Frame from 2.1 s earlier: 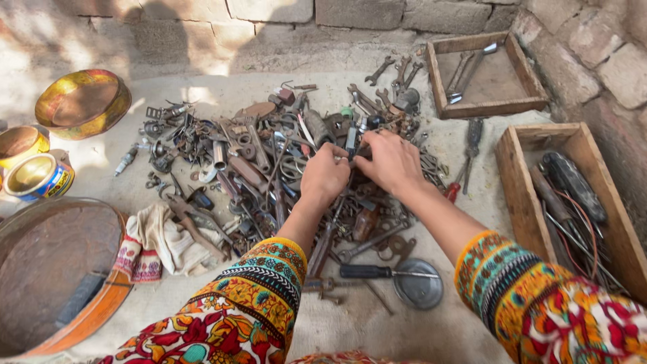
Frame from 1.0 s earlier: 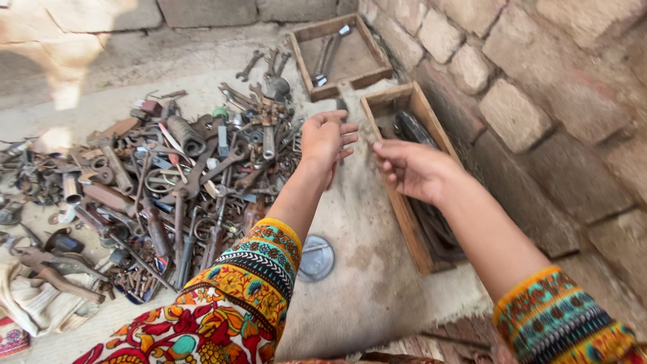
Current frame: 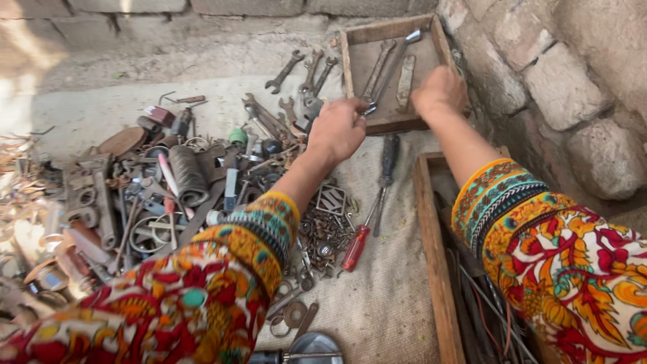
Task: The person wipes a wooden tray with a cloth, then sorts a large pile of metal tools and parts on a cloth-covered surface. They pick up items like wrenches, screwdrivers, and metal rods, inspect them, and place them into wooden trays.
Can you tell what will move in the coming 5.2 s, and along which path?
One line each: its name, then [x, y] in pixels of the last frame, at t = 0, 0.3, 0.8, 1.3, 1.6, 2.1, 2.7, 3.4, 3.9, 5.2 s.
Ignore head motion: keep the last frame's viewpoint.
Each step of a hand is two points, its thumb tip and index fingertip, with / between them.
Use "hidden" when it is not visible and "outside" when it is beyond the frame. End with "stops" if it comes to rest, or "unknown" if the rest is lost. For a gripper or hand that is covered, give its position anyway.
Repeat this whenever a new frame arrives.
large rusty open-end wrench: hidden hidden hidden hidden hidden hidden hidden [381, 81] [403, 68] [425, 65]
dark steel wrench: hidden hidden hidden hidden hidden hidden [291, 177] [461, 80] [432, 65] hidden
left hand: [361, 120]/[363, 106] [364, 137]/[353, 108] [361, 141]/[352, 111] [324, 145]/[319, 132] [240, 174]/[237, 161] [215, 204]/[207, 181] [230, 201]/[224, 198] [409, 107]/[412, 123] [419, 81]/[419, 91] [386, 109]/[387, 96]
right hand: [421, 89]/[427, 85] [376, 92]/[366, 91] [369, 102]/[361, 96] [346, 138]/[342, 128] [275, 176]/[267, 165] [255, 198]/[237, 186] [306, 194]/[309, 188] [472, 90]/[463, 92] [443, 78]/[443, 74] [445, 80]/[455, 67]

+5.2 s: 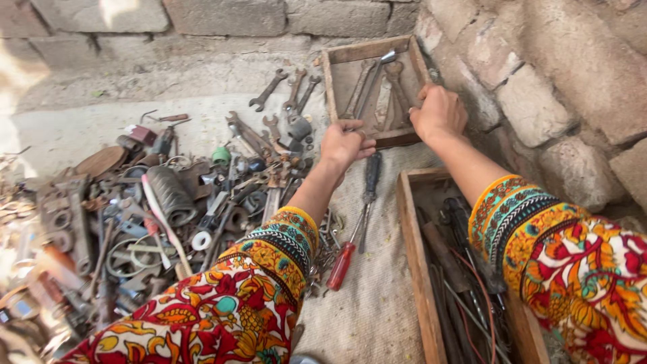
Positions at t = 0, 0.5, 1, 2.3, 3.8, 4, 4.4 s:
dark double open-end wrench: [268, 90] [268, 90] [268, 90] [220, 111] [385, 101] [395, 99] [395, 101]
small rusty wrench: [294, 90] [294, 90] [294, 90] [248, 102] [431, 77] [429, 85] [426, 88]
left hand: [361, 136]/[361, 124] [348, 139]/[354, 129] [320, 152]/[328, 141] [234, 129]/[212, 118] [388, 111]/[389, 119] [392, 118]/[396, 120] [389, 125]/[391, 121]
right hand: [412, 109]/[421, 97] [407, 120]/[425, 118] [412, 120]/[422, 113] [250, 122]/[277, 121] [430, 91]/[434, 98] [431, 98]/[438, 102] [426, 99]/[437, 93]

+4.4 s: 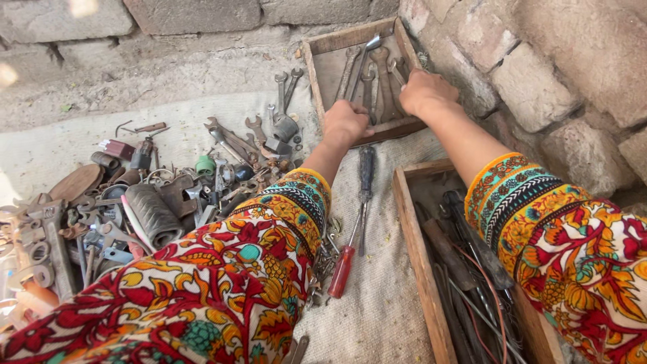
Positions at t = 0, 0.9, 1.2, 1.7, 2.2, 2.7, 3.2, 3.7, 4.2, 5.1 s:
dark double open-end wrench: [368, 91] [344, 101] [334, 105] stops
bunch of slim wrenches: [286, 91] [286, 91] [286, 91] [280, 86] [272, 76] [354, 71] [362, 67] [284, 127] stops
small silver wrench: [271, 114] [271, 114] [264, 115] [252, 116] [237, 116] [265, 58] [302, 86] stops
long chrome ring spanner: [216, 247] [216, 247] [216, 247] [216, 247] [216, 247] [216, 247] [216, 247] [216, 247] [216, 247] [158, 174]
left hand: [365, 117]/[367, 112] [288, 128]/[293, 116] [248, 109]/[254, 101] [247, 130]/[233, 123] [243, 129]/[220, 124] [271, 75]/[279, 75] [301, 104]/[308, 99] [256, 120]/[262, 115] [172, 151]/[171, 149] [175, 91]/[154, 88]
right hand: [402, 87]/[415, 79] [346, 105]/[347, 102] [283, 104]/[283, 107] [259, 110]/[275, 106] [263, 83]/[260, 94] [359, 86]/[355, 92] [377, 82]/[389, 74] [300, 114]/[295, 111] [191, 168]/[196, 156] [246, 143]/[242, 137]

